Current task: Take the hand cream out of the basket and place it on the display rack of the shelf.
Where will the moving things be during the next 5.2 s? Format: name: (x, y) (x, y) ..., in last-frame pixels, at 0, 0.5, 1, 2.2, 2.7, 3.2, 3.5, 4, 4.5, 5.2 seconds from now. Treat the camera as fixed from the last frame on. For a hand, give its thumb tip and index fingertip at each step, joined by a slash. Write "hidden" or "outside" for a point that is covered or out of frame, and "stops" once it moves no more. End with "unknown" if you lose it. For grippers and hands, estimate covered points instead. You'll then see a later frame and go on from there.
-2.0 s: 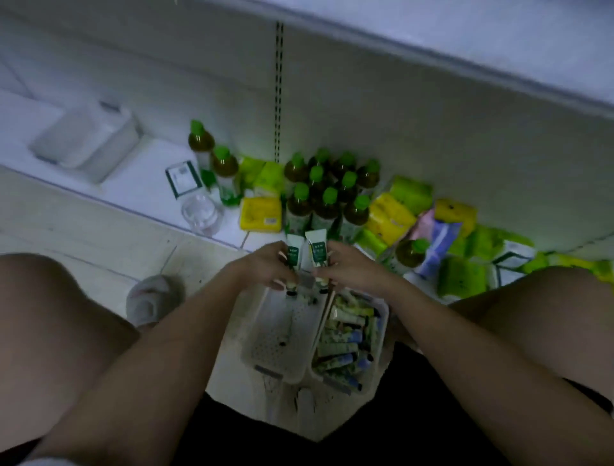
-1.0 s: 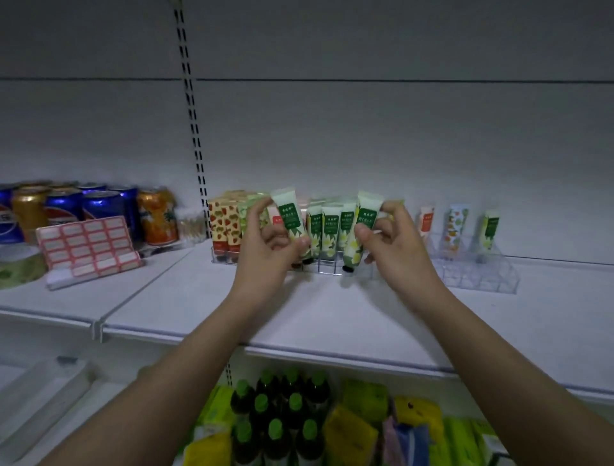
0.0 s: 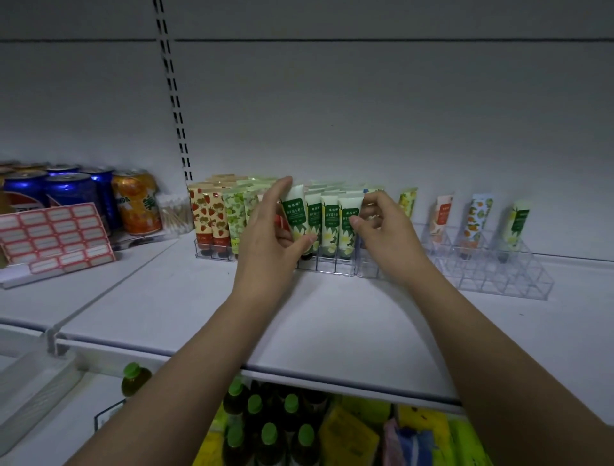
green and white hand cream tube: (298, 221) (308, 228) stops
green and white hand cream tube: outside outside outside outside outside outside outside outside (152, 400) (290, 225)
green and white hand cream tube: outside outside outside outside outside outside outside outside outside (367, 217)
left hand: (315, 235)/(292, 174) (310, 234)/(302, 189) (313, 242)/(307, 186) outside outside outside outside outside (134, 437)/(178, 404) (297, 236)/(285, 214)
right hand: (354, 212)/(357, 201) (353, 214)/(355, 203) (356, 216)/(358, 202) outside unknown

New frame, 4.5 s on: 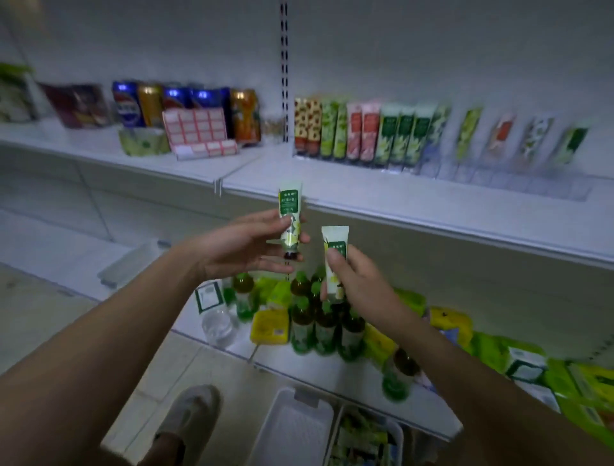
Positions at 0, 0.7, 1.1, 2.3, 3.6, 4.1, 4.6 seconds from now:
green and white hand cream tube: (290, 219) (376, 128) (387, 128) (398, 143) stops
green and white hand cream tube: (335, 261) (437, 122) (428, 112) (415, 145) stops
left hand: (291, 223)/(305, 222) (384, 131)/(376, 115) (394, 136)/(387, 91) (398, 148)/(399, 108) (333, 342)/(333, 345) outside outside/(348, 462)
right hand: (326, 249)/(316, 257) (436, 110)/(448, 115) (433, 93)/(430, 100) (421, 125)/(423, 128) (361, 331)/(360, 341) (374, 450)/(379, 456) outside

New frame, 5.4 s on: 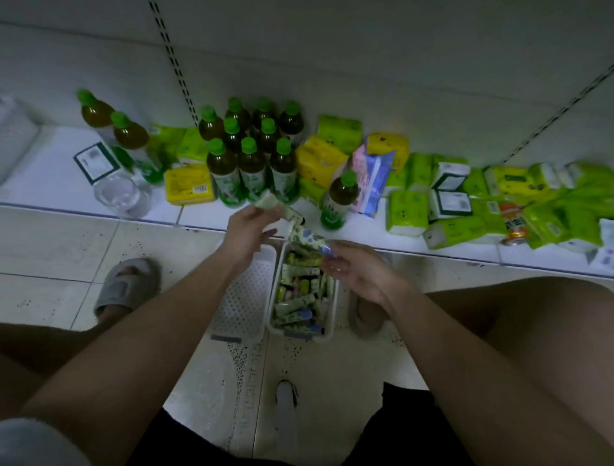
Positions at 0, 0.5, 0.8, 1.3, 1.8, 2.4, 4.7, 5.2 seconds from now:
blue floral hand cream tube: (279, 208) (256, 129) outside outside outside outside hidden hidden
blue floral hand cream tube: (313, 241) (309, 147) outside outside outside outside hidden hidden
left hand: (279, 211)/(281, 212) (252, 95)/(272, 112) outside unknown
right hand: (328, 246)/(323, 244) (313, 182)/(297, 154) (318, 16)/outside outside outside outside unknown

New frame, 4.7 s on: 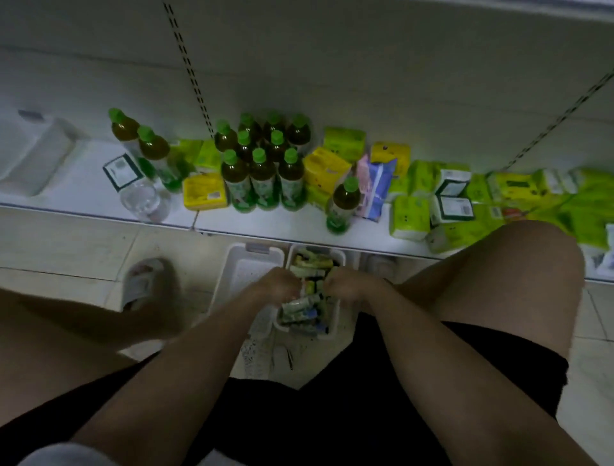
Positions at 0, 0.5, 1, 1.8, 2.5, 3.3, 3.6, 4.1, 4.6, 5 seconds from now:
blue floral hand cream tube: hidden hidden hidden (295, 266) (216, 44) outside outside outside outside outside
blue floral hand cream tube: hidden hidden hidden (319, 250) (286, 90) outside outside outside outside outside
left hand: (298, 286)/(299, 289) (313, 305)/(305, 297) (309, 312)/(299, 288) (300, 265)/(292, 266) outside/(253, 15) outside outside outside outside outside

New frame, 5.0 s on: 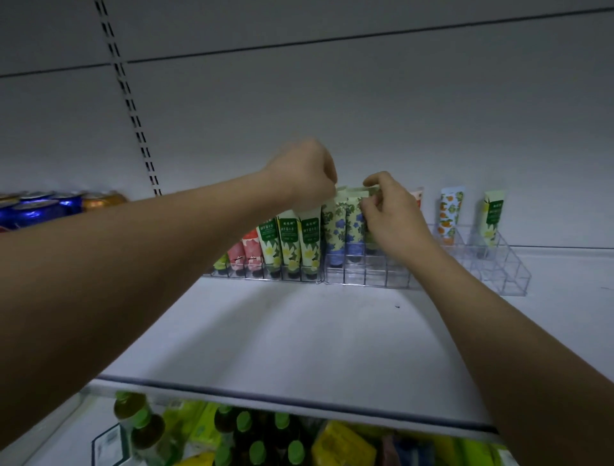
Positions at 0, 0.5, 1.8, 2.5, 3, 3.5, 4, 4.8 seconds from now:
blue floral hand cream tube: (335, 231) (323, 244) stops
blue floral hand cream tube: (356, 227) (345, 243) stops
left hand: (328, 182)/(336, 180) (290, 214)/(294, 192) outside outside outside outside outside (224, 418)/(237, 366)
right hand: (364, 194)/(362, 181) (343, 213)/(338, 220) outside outside outside outside outside (298, 416)/(293, 417)

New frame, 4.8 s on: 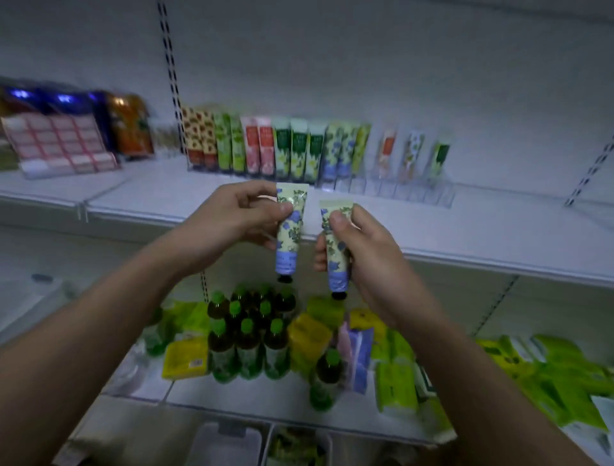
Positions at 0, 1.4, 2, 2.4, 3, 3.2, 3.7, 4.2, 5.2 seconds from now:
blue floral hand cream tube: (289, 231) (334, 143) (333, 159) (334, 153) hidden hidden hidden hidden hidden
blue floral hand cream tube: (337, 248) (350, 143) (346, 156) (349, 153) hidden hidden hidden hidden hidden
left hand: (291, 209)/(287, 200) (332, 110)/(338, 113) (325, 128)/(337, 131) (336, 113)/(335, 107) (280, 260)/(286, 270) (268, 351)/(270, 356) outside outside (268, 455)/(266, 456)
right hand: (327, 215)/(319, 225) (362, 117)/(356, 120) (351, 131)/(347, 134) (365, 129)/(370, 112) (316, 251)/(308, 253) (302, 337)/(294, 346) outside outside outside

